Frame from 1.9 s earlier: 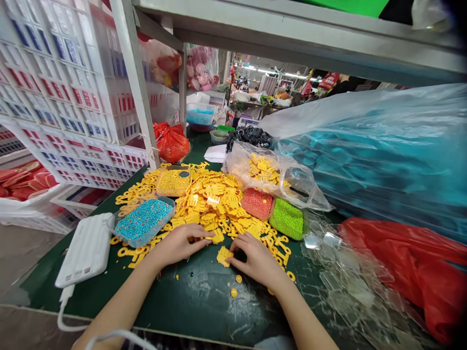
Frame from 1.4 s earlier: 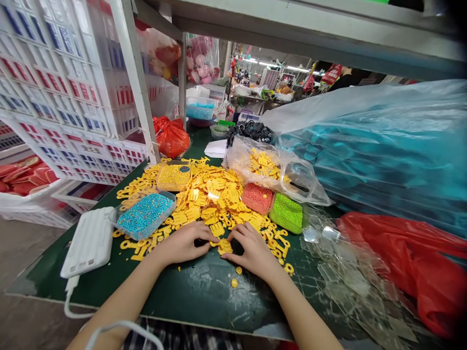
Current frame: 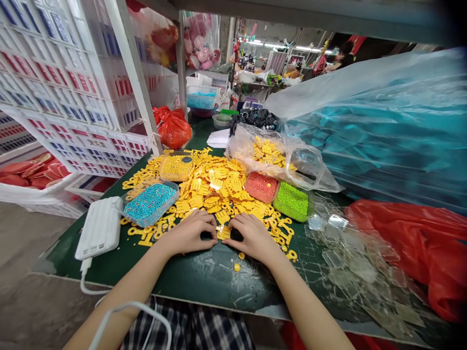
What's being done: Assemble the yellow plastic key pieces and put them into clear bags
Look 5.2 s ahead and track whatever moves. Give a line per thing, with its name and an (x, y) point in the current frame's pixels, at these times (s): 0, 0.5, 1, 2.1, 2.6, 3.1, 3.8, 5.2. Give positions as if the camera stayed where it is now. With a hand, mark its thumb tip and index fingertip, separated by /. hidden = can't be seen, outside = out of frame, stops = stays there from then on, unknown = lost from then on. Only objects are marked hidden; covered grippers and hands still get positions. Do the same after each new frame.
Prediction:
left hand: (216, 242)/(215, 244) (212, 215)/(206, 216) (218, 230)/(214, 230) (144, 212)/(148, 213) (148, 210)/(147, 212) (156, 190)/(154, 196) (213, 215)/(208, 221) (222, 228)/(223, 232)
right hand: (222, 241)/(230, 233) (224, 242)/(230, 233) (221, 242)/(229, 235) (217, 244)/(225, 239) (218, 244)/(225, 239) (218, 244)/(225, 239) (219, 249)/(224, 230) (218, 250)/(223, 236)

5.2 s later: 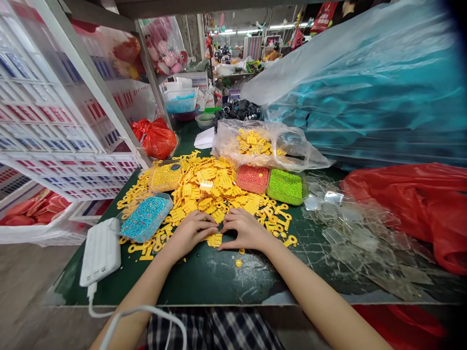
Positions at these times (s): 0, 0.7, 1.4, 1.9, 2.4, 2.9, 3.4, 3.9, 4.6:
left hand: (217, 229)/(220, 232) (201, 218)/(202, 221) (172, 180)/(163, 182) (177, 177)/(170, 180) (167, 177)/(161, 176) (211, 201)/(208, 206) (214, 214)/(213, 218) (215, 213)/(211, 218) (211, 218)/(207, 218)
right hand: (217, 252)/(222, 236) (216, 253)/(221, 238) (214, 253)/(221, 238) (216, 255)/(221, 236) (215, 254)/(219, 237) (214, 255)/(217, 234) (215, 241)/(218, 229) (225, 224)/(219, 218) (228, 221)/(221, 217)

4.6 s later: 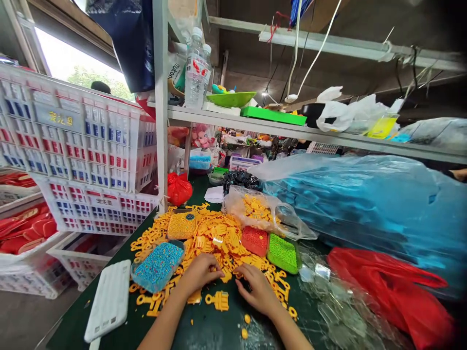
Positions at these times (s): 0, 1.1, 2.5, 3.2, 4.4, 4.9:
left hand: (223, 276)/(218, 276) (226, 276)/(221, 280) (228, 301)/(231, 297) (227, 298)/(231, 295) (267, 244)/(261, 246) (261, 249)/(256, 246)
right hand: (239, 282)/(232, 276) (237, 292)/(234, 293) (229, 304)/(235, 306) (229, 305)/(232, 304) (233, 297)/(239, 299) (234, 299)/(239, 301)

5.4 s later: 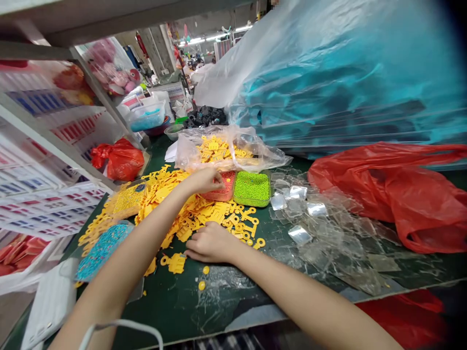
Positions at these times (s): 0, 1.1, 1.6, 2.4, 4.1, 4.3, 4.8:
left hand: (221, 186)/(216, 191) (174, 261)/(175, 264) (173, 264)/(181, 261) (167, 258)/(170, 260) (257, 189)/(254, 189) (262, 189)/(260, 186) (264, 188)/(260, 188)
right hand: (184, 254)/(195, 250) (176, 272)/(184, 258) (176, 271)/(187, 263) (175, 270)/(187, 261) (173, 259)/(169, 246) (173, 257)/(166, 240) (176, 252)/(179, 244)

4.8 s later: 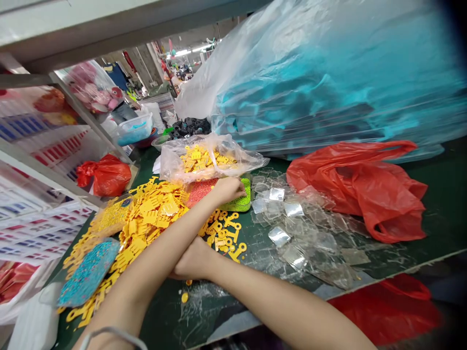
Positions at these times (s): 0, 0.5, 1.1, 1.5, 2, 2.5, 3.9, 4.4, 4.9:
left hand: (245, 193)/(242, 194) (179, 238)/(182, 239) (152, 283)/(157, 286) (153, 287)/(160, 285) (150, 275)/(157, 275) (155, 273)/(160, 278) (146, 277)/(153, 279) (144, 277)/(152, 277) (143, 260)/(147, 261)
right hand: (157, 267)/(162, 259) (161, 292)/(171, 284) (165, 300)/(166, 285) (165, 301)/(168, 287) (175, 279)/(180, 268) (188, 263)/(187, 261) (155, 283)/(163, 282) (158, 281)/(165, 280) (161, 284)/(164, 281)

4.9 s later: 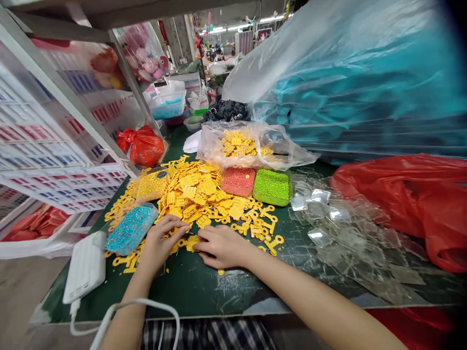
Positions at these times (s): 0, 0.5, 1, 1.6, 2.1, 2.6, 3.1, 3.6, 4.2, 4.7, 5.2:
clear square plastic cover: hidden hidden hidden (321, 196) (255, 216) (193, 239) (192, 245) (193, 244) (193, 246) (195, 240) hidden
left hand: (188, 228)/(187, 230) (188, 227)/(186, 231) (276, 179)/(267, 183) (320, 213)/(317, 205) (260, 232)/(259, 204) (194, 251)/(198, 230) (189, 253)/(194, 231) (185, 252)/(192, 236) (186, 250)/(188, 240) (189, 247)/(186, 240) (176, 231)/(179, 230)
right hand: (198, 253)/(199, 251) (199, 253)/(198, 250) (202, 231)/(200, 213) (214, 214)/(224, 182) (202, 240)/(196, 230) (193, 238)/(200, 249) (194, 253)/(193, 239) (197, 251)/(195, 238) (196, 251)/(196, 239) (191, 235)/(196, 236) unknown

